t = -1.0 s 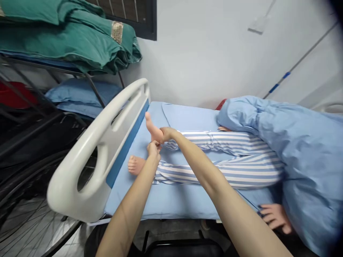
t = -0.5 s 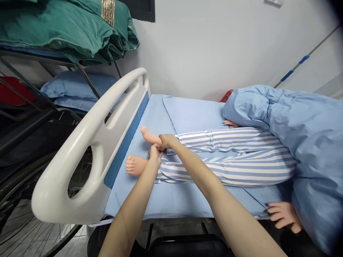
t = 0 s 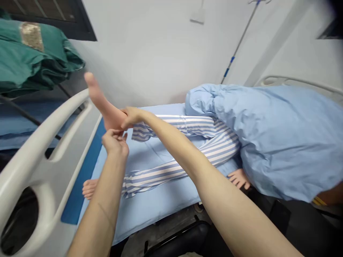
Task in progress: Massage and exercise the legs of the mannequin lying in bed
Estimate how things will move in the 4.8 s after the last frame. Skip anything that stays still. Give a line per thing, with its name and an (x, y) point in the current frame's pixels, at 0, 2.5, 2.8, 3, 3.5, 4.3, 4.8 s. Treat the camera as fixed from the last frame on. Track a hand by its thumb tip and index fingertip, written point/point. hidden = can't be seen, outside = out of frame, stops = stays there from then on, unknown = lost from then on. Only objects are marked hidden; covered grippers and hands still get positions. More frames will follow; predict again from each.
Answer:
mannequin leg in striped pajamas: (169, 124) (175, 140) stops
mannequin leg in striped pajamas: (174, 171) (174, 171) (174, 171) (174, 171) (179, 172) (179, 177) (190, 192)
right hand: (122, 128)/(120, 122) (143, 161)/(142, 156) (145, 181)/(145, 169) (142, 189)/(141, 173) (133, 192)/(134, 178) (134, 193)/(134, 180) (130, 169)/(131, 154)

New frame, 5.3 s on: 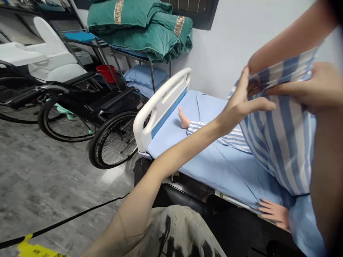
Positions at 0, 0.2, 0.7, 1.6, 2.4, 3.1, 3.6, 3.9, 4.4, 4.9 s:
mannequin leg in striped pajamas: (279, 139) (248, 134) (226, 155) (234, 154) (260, 141) (223, 151) (224, 151) (263, 148) (277, 126) (230, 152)
left hand: (259, 102)/(255, 62) (217, 111)/(215, 90) (175, 140)/(175, 140) (176, 137)/(177, 135) (200, 106)/(202, 101) (174, 145)/(175, 140) (172, 142)/(174, 139) (189, 119)/(192, 112) (229, 85)/(248, 73) (176, 137)/(176, 133)

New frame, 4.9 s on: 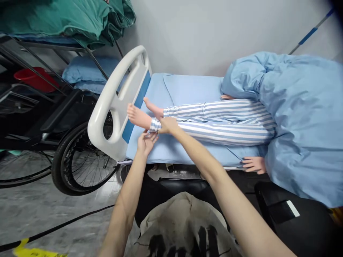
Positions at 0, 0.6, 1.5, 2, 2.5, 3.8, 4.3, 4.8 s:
mannequin leg in striped pajamas: (204, 111) (204, 111) (204, 111) (204, 111) (204, 111) (201, 109) (202, 107) (205, 103)
left hand: (149, 134)/(149, 130) (156, 141)/(153, 137) unknown
right hand: (156, 130)/(161, 123) (160, 139)/(162, 131) (177, 126)/(176, 127) (175, 128)/(176, 127) (174, 128)/(176, 128) (193, 118)/(194, 119) (206, 114)/(203, 114) unknown

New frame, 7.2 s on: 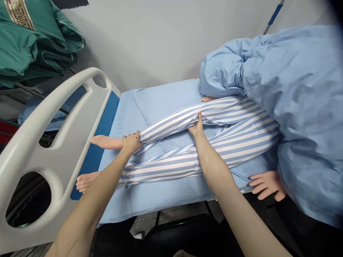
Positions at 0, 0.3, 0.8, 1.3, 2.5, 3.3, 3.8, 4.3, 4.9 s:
mannequin leg in striped pajamas: (183, 119) (189, 109) (200, 93) (199, 92) (184, 123) (186, 124) (184, 124) (189, 110) (205, 87)
left hand: (142, 145)/(140, 134) (147, 144)/(143, 135) (161, 139)/(157, 132) (161, 139)/(157, 131) (146, 145)/(142, 139) (143, 146)/(141, 139) (144, 147)/(142, 139) (150, 142)/(146, 135) (166, 135)/(161, 129)
right hand: (199, 112)/(193, 112) (200, 107)/(193, 107) (216, 104)/(203, 101) (214, 104)/(199, 101) (206, 116)/(193, 112) (203, 116)/(196, 114) (200, 116)/(197, 116) (215, 111)/(206, 107) (229, 107)/(221, 99)

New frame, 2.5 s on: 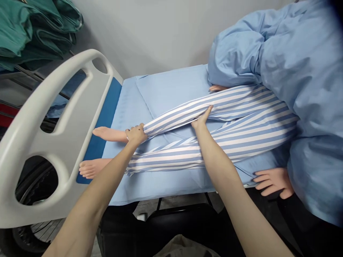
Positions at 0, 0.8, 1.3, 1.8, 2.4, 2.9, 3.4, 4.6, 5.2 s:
mannequin leg in striped pajamas: (189, 112) (190, 114) (189, 114) (194, 97) (214, 70) (210, 75) (195, 102) (186, 111) (184, 113)
left hand: (147, 134)/(144, 128) (144, 135)/(143, 128) (146, 136)/(144, 128) (152, 131)/(148, 124) (169, 124)/(164, 119) (169, 128)/(163, 122) (148, 136)/(143, 129) (143, 129)/(141, 122) (133, 132)/(134, 123)
right hand: (212, 106)/(198, 101) (209, 106)/(201, 104) (206, 106)/(203, 106) (223, 99)/(214, 95) (240, 96)/(232, 85) (235, 94)/(224, 89) (214, 98)/(210, 96) (200, 104)/(199, 106) (200, 105)/(199, 107)

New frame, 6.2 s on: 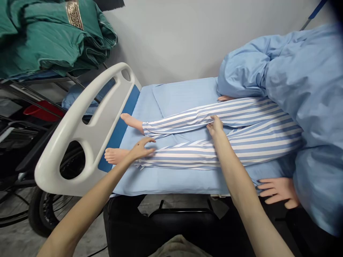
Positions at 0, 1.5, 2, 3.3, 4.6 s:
mannequin leg in striped pajamas: (194, 155) (195, 151) (197, 146) (209, 145) (195, 150)
left hand: (153, 149)/(154, 142) (147, 161)/(149, 155) (147, 161)/(149, 150) (157, 162)/(158, 149) (138, 157)/(142, 149)

